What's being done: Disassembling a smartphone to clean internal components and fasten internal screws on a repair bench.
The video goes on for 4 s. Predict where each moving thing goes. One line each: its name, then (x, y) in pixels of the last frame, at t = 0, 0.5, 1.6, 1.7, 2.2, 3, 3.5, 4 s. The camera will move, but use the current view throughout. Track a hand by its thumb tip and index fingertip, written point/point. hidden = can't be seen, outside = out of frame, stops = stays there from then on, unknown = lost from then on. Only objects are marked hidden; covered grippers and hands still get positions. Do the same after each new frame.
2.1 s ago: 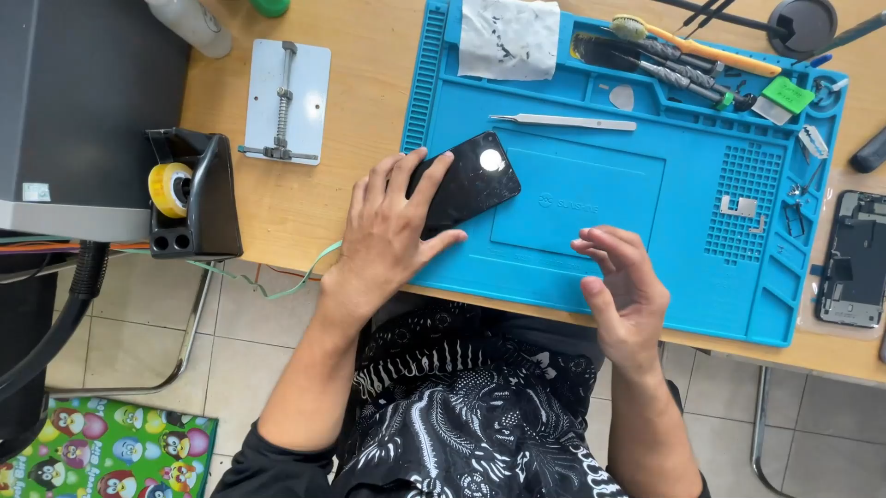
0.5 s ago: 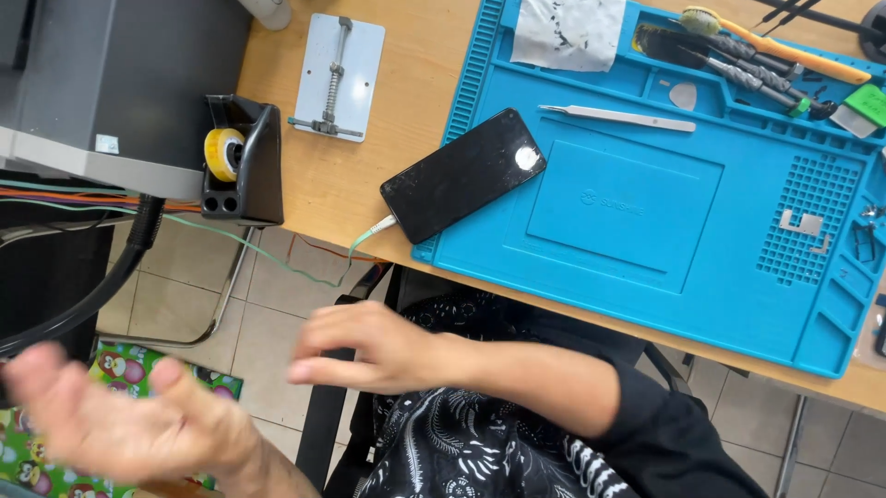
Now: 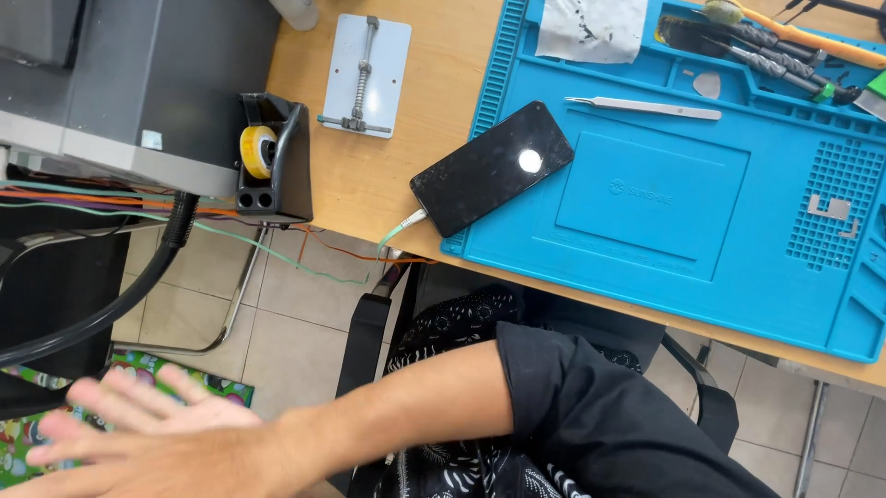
right hand: outside/(56, 447) outside/(73, 466) (641, 459)/(649, 429) (645, 457)/(651, 431) (651, 453)/(655, 439) (650, 453)/(656, 439) (648, 453)/(652, 439) (646, 454)/(648, 443)

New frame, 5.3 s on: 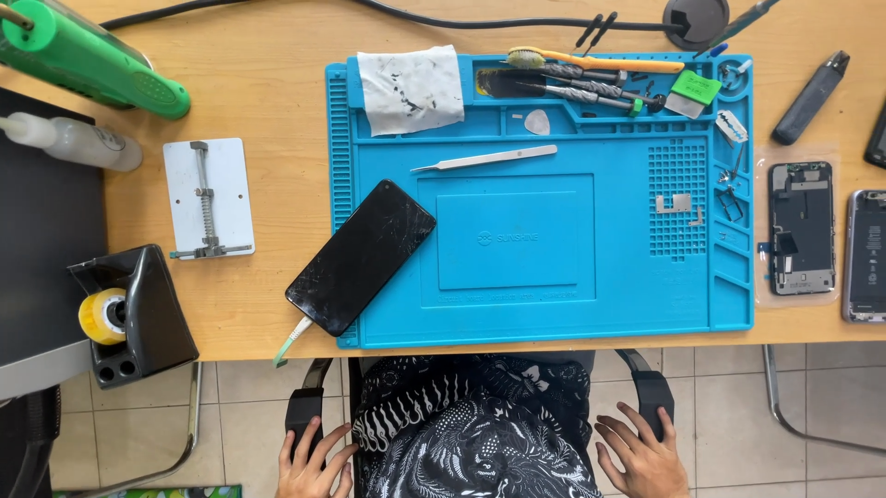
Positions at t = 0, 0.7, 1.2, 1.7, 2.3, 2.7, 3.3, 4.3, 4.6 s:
phone display assembly: (802, 228) (802, 228) (802, 228) (802, 228) (802, 228) (802, 228) (801, 215) (779, 247) (642, 286)
right hand: (597, 442)/(598, 428) (598, 443)/(598, 428) (598, 443)/(599, 428) (597, 441)/(599, 428) (623, 429)/(625, 409) (795, 267)/outside (768, 248)/(863, 196) (747, 288)/outside (647, 326)/(693, 252)

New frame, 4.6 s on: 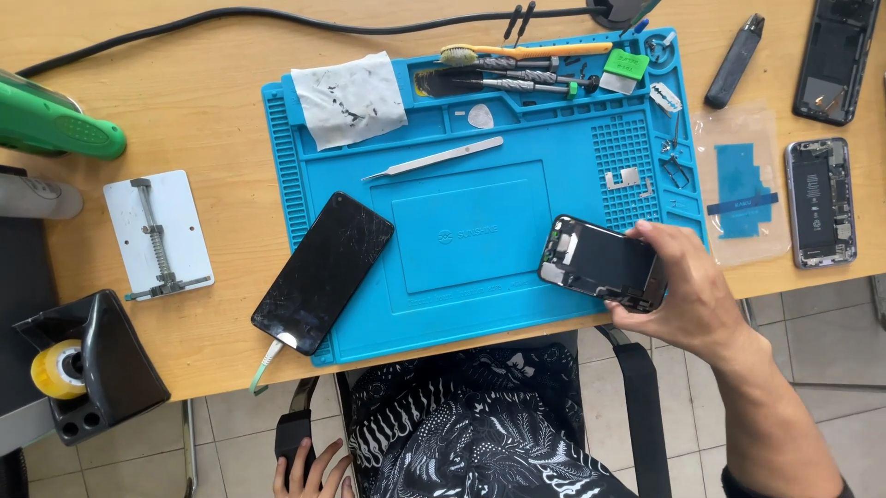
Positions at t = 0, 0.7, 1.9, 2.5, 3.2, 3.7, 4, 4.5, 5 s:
phone display assembly: (604, 264) (584, 262) (578, 268) stops
dark precision screwdriver with black cap: (532, 77) (532, 77) (536, 76) (623, 140) (595, 191) (572, 224) (569, 227) stops
left hand: (347, 474)/(353, 460) (347, 477)/(352, 459) (347, 478)/(351, 457) (361, 463)/(365, 445) (509, 276)/(524, 239) (505, 263)/(541, 231) (506, 264)/(540, 234) stops
right hand: (614, 302)/(643, 226) (600, 291)/(588, 232) (584, 85)/(582, 70) (668, 123)/(659, 116) (586, 199)/(629, 160) (565, 236)/(601, 192) (563, 238)/(599, 197) (558, 240)/(593, 202) (554, 243)/(595, 208)

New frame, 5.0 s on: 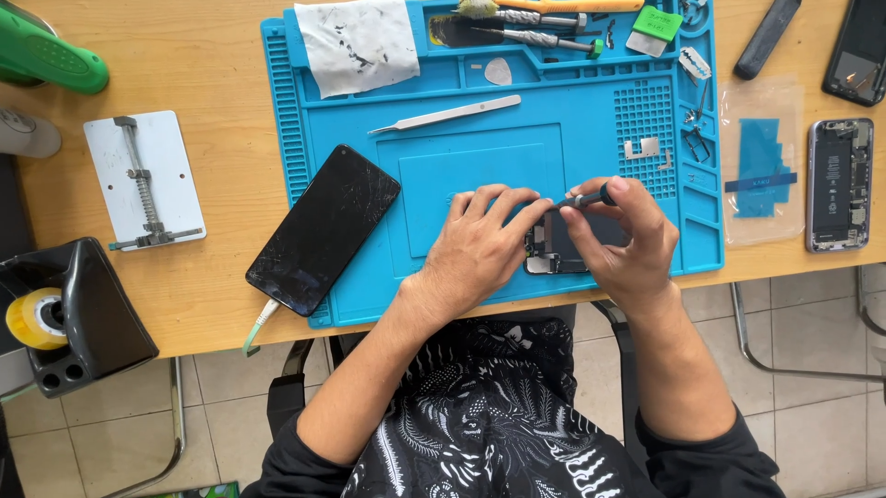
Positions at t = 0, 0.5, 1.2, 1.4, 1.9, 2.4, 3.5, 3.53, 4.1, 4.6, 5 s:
dark precision screwdriver with black cap: (583, 199) (584, 197) (586, 190) (587, 188) (589, 186) (591, 188) (743, 72) (741, 73) (795, 77) (588, 200) (577, 204)
left hand: (514, 237)/(549, 206) (539, 265)/(548, 206) (542, 264)/(547, 204) (543, 264)/(546, 204) (543, 263)/(546, 203) (542, 261)/(547, 203) (578, 136)/(616, 121) (585, 131)/(620, 119) (605, 125)/(631, 111) (502, 209)/(548, 202) (499, 213)/(540, 210)
right hand: (567, 214)/(616, 175) (568, 210)/(618, 170) (577, 200)/(621, 159) (584, 199)/(624, 157) (578, 200)/(634, 148) (576, 201)/(635, 151) (727, 76)/(830, 30) (728, 75)/(830, 29) (774, 76)/outside (571, 213)/(643, 167) (563, 216)/(622, 173)

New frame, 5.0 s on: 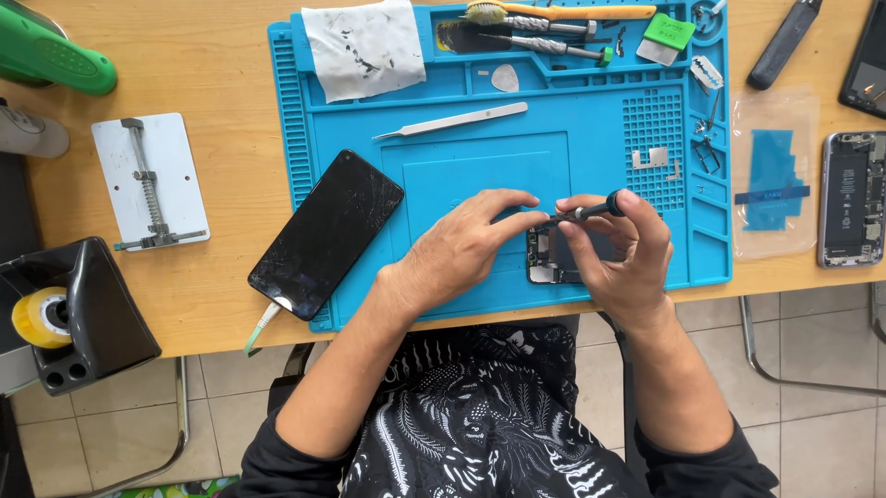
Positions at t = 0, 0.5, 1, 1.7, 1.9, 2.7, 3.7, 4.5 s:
dark precision screwdriver with black cap: (581, 213) (574, 225) (576, 220) (577, 211) (577, 212) (577, 204) (736, 89) (737, 88)
left hand: (502, 220)/(543, 218) (504, 222)/(543, 221) (505, 221)/(545, 217) (502, 217)/(542, 211) (502, 217)/(542, 211) (502, 215)/(540, 211) (595, 130)/(640, 110) (599, 132)/(645, 118)
right hand: (568, 225)/(628, 184) (552, 233)/(603, 210) (559, 228)/(600, 206) (563, 223)/(604, 190) (566, 221)/(612, 181) (568, 217)/(616, 170) (732, 95)/(825, 59) (732, 91)/(825, 55)

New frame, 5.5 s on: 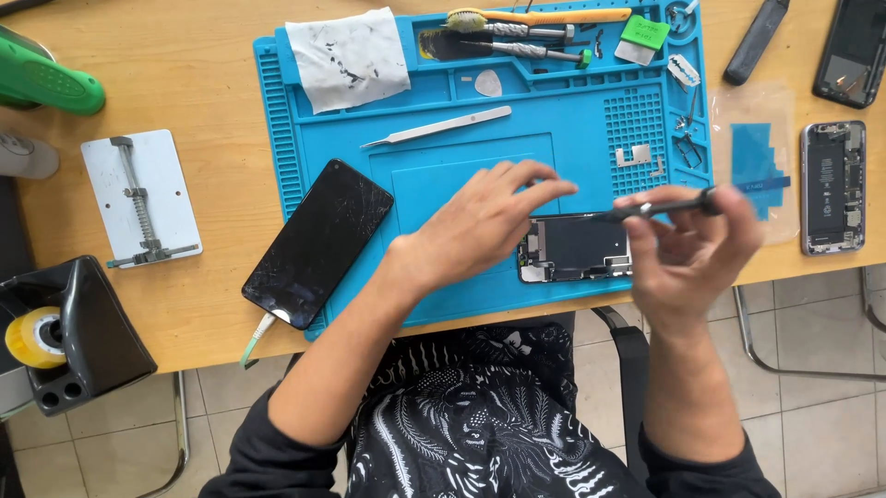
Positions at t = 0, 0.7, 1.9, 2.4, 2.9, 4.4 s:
dark precision screwdriver with black cap: (648, 209) (576, 254) (568, 257) (570, 252) (570, 245) (735, 104)
left hand: (523, 207)/(572, 187) (482, 260)/(544, 249) (489, 245)/(533, 234) (490, 243)/(532, 233) (492, 241)/(529, 231) (557, 147)/(593, 141)
right hand: (633, 216)/(715, 193) (567, 266)/(620, 237) (566, 263)/(605, 246) (564, 260)/(610, 233) (566, 258)/(609, 223) (724, 101)/(829, 92)

